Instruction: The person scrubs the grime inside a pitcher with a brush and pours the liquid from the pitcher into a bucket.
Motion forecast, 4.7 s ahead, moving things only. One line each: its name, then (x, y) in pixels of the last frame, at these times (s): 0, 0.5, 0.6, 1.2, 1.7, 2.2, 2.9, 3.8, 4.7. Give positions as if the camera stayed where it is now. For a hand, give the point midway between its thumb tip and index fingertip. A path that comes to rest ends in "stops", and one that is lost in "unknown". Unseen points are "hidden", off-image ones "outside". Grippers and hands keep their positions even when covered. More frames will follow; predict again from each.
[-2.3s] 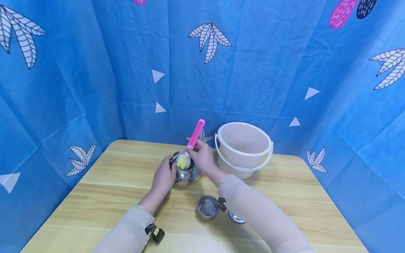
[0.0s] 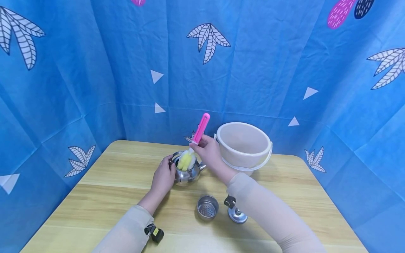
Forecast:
pink-handled bottle brush with yellow sponge head: (195, 143) (197, 141) (197, 141) (200, 141) (205, 139) (215, 138) (226, 138) (244, 145) (259, 149)
right hand: (188, 143) (190, 141) (190, 140) (194, 140) (198, 138) (209, 136) (219, 138) (236, 144) (252, 149)

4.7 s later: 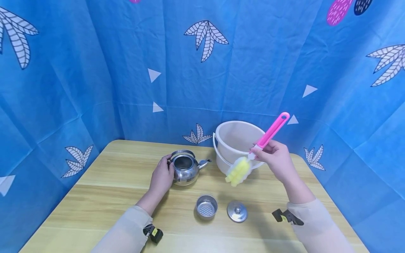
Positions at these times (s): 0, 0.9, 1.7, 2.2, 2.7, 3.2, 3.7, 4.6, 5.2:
pink-handled bottle brush with yellow sponge head: (258, 148) (276, 150) (286, 150) (288, 151) (289, 151) (286, 153) (282, 157) (278, 163) (276, 167)
right hand: (251, 148) (269, 150) (279, 151) (282, 151) (284, 150) (282, 151) (278, 157) (273, 164) (271, 168)

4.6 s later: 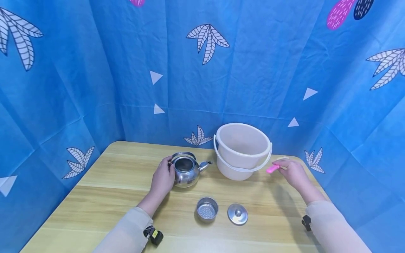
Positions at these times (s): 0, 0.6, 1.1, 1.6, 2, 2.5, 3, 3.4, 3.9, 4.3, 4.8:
pink-handled bottle brush with yellow sponge head: (278, 165) (276, 169) (275, 172) (273, 175) (272, 177) (272, 178) (273, 179) (275, 181) stops
right hand: (273, 166) (271, 170) (271, 174) unknown

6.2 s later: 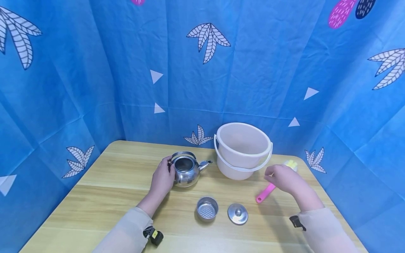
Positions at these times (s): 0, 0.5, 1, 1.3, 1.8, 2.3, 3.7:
right hand: (263, 179) (259, 176) (248, 175) (238, 174) (223, 174) (214, 173) (204, 172)

